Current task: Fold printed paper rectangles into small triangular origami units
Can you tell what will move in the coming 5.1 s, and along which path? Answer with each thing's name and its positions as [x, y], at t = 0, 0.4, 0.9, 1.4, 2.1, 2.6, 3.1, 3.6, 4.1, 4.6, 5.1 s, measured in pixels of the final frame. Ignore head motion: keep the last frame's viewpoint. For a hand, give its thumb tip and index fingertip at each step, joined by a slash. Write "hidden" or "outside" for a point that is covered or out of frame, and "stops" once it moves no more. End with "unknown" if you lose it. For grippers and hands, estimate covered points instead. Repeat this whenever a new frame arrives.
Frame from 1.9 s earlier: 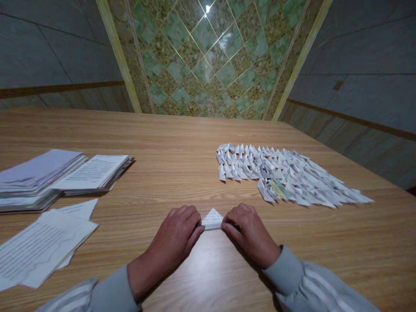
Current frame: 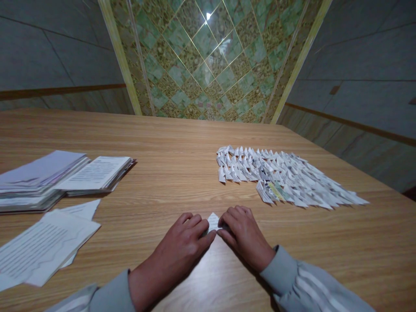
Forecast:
small folded printed paper: [213, 223] [214, 224] [214, 231] [213, 234] [213, 225] [215, 230] [220, 218] [209, 225] [209, 228] [210, 231] [211, 234]
left hand: [211, 242]/[215, 238] [205, 242]/[203, 243] [205, 235]/[211, 240] [211, 237]/[210, 242] [200, 218]/[201, 226] [202, 225]/[201, 232] [197, 218]/[197, 225] [216, 235]/[218, 229] [214, 234]/[215, 227] [213, 234]/[213, 222] [207, 239]/[212, 221]
right hand: [219, 231]/[220, 228] [228, 229]/[229, 228] [214, 234]/[217, 235] [214, 236]/[216, 238] [227, 222]/[226, 226] [225, 229]/[222, 220] [230, 223]/[227, 227] [216, 242]/[210, 230] [215, 239]/[211, 227] [215, 236]/[212, 224] [222, 236]/[213, 230]

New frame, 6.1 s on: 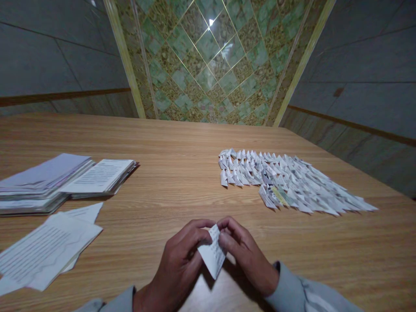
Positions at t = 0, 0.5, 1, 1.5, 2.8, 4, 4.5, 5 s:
small folded printed paper: [213, 251] [216, 248] [216, 256] [220, 256] [221, 252] [219, 250] [216, 245] [217, 242]
left hand: [206, 243]/[214, 248] [211, 236]/[217, 233] [217, 243]/[214, 260] [214, 241]/[215, 252] [213, 239]/[215, 247] [213, 242]/[215, 242] [212, 247]/[210, 242] [214, 246]/[212, 233]
right hand: [218, 235]/[215, 237] [218, 235]/[222, 242] [220, 235]/[222, 251] [221, 236]/[223, 249] [223, 231]/[228, 245] [223, 230]/[225, 241] [222, 236]/[222, 241] [224, 236]/[226, 246]

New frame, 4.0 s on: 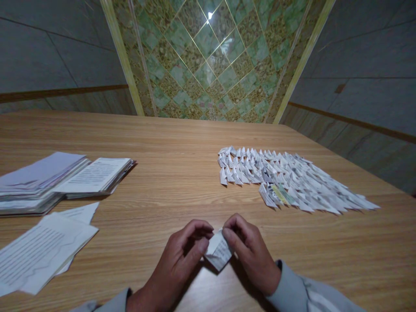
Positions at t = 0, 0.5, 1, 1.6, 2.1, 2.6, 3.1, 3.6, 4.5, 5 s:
small folded printed paper: [218, 251] [215, 246] [216, 243] [217, 249] [217, 253] [220, 253] [219, 249] [220, 247] stops
left hand: [211, 243]/[214, 243] [211, 248]/[209, 243] [213, 247]/[211, 233] [219, 253]/[218, 253] [217, 251]/[217, 255] [216, 251]/[217, 262] [215, 247]/[216, 256] [212, 238]/[212, 248] [217, 253]/[215, 267] [218, 259]/[217, 258]
right hand: [223, 230]/[224, 241] [221, 237]/[221, 242] [223, 238]/[225, 247] [214, 245]/[221, 250] [216, 243]/[219, 247] [221, 239]/[220, 247] [219, 239]/[220, 247] [223, 232]/[223, 240] stops

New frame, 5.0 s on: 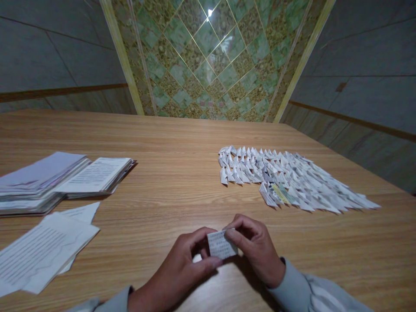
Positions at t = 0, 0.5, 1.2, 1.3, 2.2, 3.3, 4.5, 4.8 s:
left hand: [219, 258]/[218, 257] [215, 247]/[212, 256] [216, 251]/[219, 251] [218, 252]/[219, 251] [209, 247]/[213, 253] [206, 239]/[206, 245] [211, 239]/[217, 238] [214, 235]/[215, 236]

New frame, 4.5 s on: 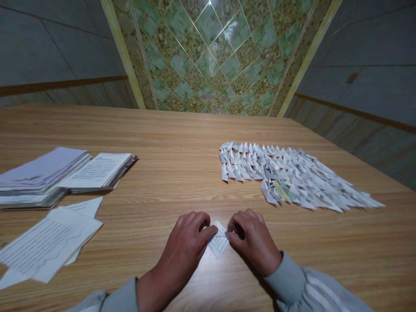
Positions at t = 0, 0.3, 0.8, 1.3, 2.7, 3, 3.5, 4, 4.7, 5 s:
small folded printed paper: [218, 239] [219, 239] [219, 241] [220, 240] [221, 240] [220, 241] [221, 238] [227, 228] [227, 230] [221, 241]
left hand: [211, 235]/[217, 233] [214, 231]/[214, 231] [215, 230]/[214, 229] [220, 234]/[217, 238] [222, 236]/[217, 252] [223, 240]/[215, 249] [223, 238]/[219, 247] [221, 230]/[219, 238] [221, 233]/[216, 240] [225, 240]/[222, 247]
right hand: [230, 233]/[231, 233] [230, 232]/[229, 233] [228, 234]/[226, 231] [223, 232]/[226, 235] [224, 234]/[231, 242] [223, 233]/[228, 243] [224, 232]/[230, 240] [233, 220]/[236, 230] [234, 220]/[238, 231] [226, 231]/[231, 242]

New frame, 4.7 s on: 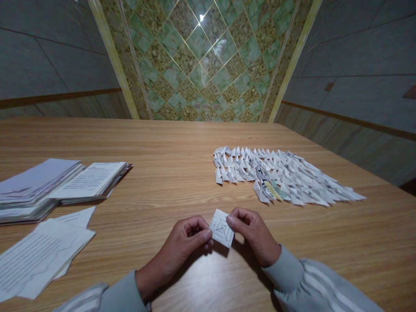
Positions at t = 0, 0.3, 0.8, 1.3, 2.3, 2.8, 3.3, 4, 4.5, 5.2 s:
small folded printed paper: [222, 229] [216, 240] [215, 240] [219, 230] [216, 230] [214, 230] stops
left hand: [216, 231]/[211, 240] [219, 238]/[218, 247] [216, 234]/[216, 235] [211, 231]/[212, 227] [209, 235]/[206, 240] [209, 235]/[208, 235] [211, 236]/[211, 239] [211, 218]/[213, 224] [218, 229]/[213, 238] [219, 232]/[214, 243]
right hand: [227, 218]/[232, 230] [220, 228]/[226, 240] [221, 224]/[226, 239] [217, 230]/[223, 236] [222, 231]/[221, 229] [221, 231]/[223, 230] [220, 231]/[221, 231] [221, 226]/[219, 230] [225, 220]/[219, 223] [219, 227]/[229, 239]

